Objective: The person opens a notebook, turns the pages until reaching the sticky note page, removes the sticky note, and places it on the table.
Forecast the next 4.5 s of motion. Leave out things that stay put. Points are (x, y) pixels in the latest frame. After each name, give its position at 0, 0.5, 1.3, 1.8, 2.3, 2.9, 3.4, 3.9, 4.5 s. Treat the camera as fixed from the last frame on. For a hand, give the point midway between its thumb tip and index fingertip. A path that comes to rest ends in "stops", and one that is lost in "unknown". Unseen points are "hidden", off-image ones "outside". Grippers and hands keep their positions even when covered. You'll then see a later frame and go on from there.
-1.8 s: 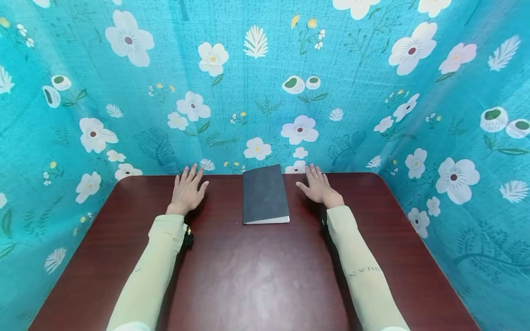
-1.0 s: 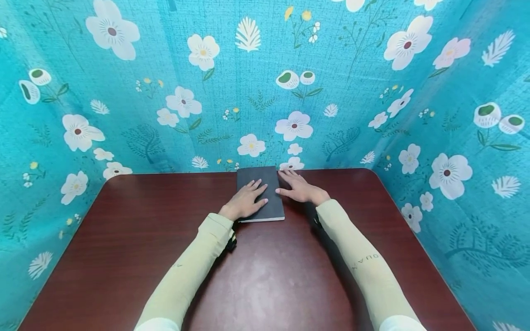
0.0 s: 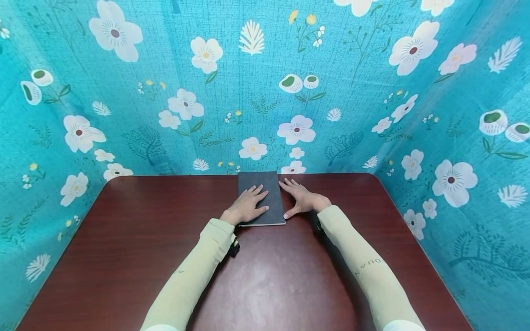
dark gray notebook with white pages: (261, 198) (261, 198) (261, 198) (261, 196) (260, 195) (259, 197) (255, 198) (242, 199) (240, 200)
left hand: (273, 200) (272, 199) (276, 197) (279, 187) (278, 181) (263, 175) (237, 174) (211, 192) (228, 196)

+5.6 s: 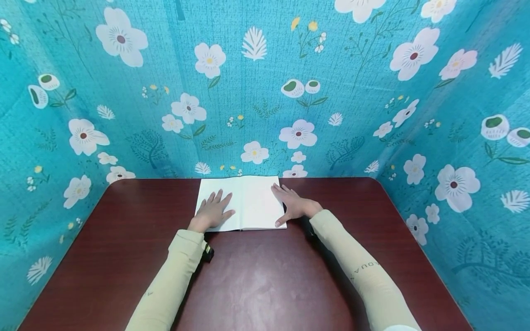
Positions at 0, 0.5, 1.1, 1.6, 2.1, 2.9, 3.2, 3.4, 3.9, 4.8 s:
left hand: (236, 202) (236, 204) (251, 212) (261, 218) (258, 218) (246, 218) (242, 209) (238, 202) (225, 201) (197, 225)

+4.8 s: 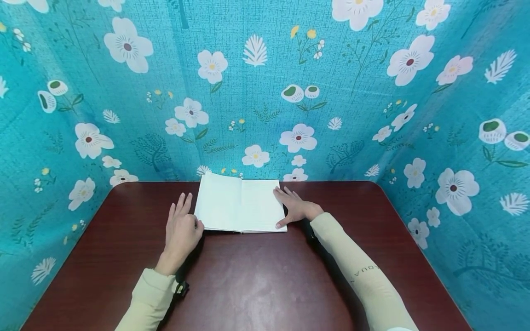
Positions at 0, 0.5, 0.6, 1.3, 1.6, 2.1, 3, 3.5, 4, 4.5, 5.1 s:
left hand: (199, 227) (199, 232) (199, 232) (215, 210) (230, 203) (242, 204) unknown

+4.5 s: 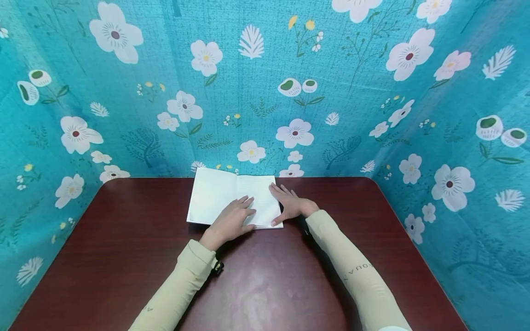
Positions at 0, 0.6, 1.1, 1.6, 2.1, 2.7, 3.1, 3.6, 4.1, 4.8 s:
left hand: (260, 220) (251, 223) (248, 224) (246, 222) (244, 217) (235, 205) (223, 205) (207, 215) (197, 222) (192, 230)

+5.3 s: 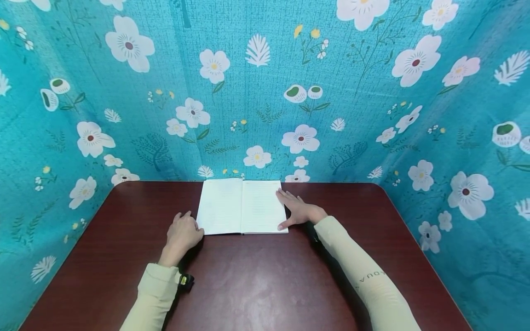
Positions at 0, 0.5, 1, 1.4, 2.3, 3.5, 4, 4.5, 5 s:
left hand: (200, 234) (209, 213) (244, 204) (245, 204) (241, 206) (259, 224) (255, 229) (255, 228) (252, 222)

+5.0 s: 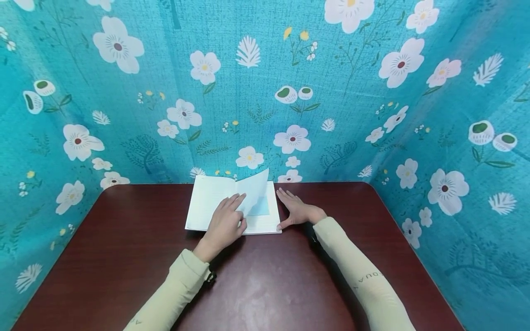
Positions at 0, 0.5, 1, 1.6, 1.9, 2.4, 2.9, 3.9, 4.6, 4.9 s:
left hand: (245, 222) (236, 211) (224, 205) (210, 207) (201, 214) (189, 228) (192, 235) (236, 203) (234, 205) unknown

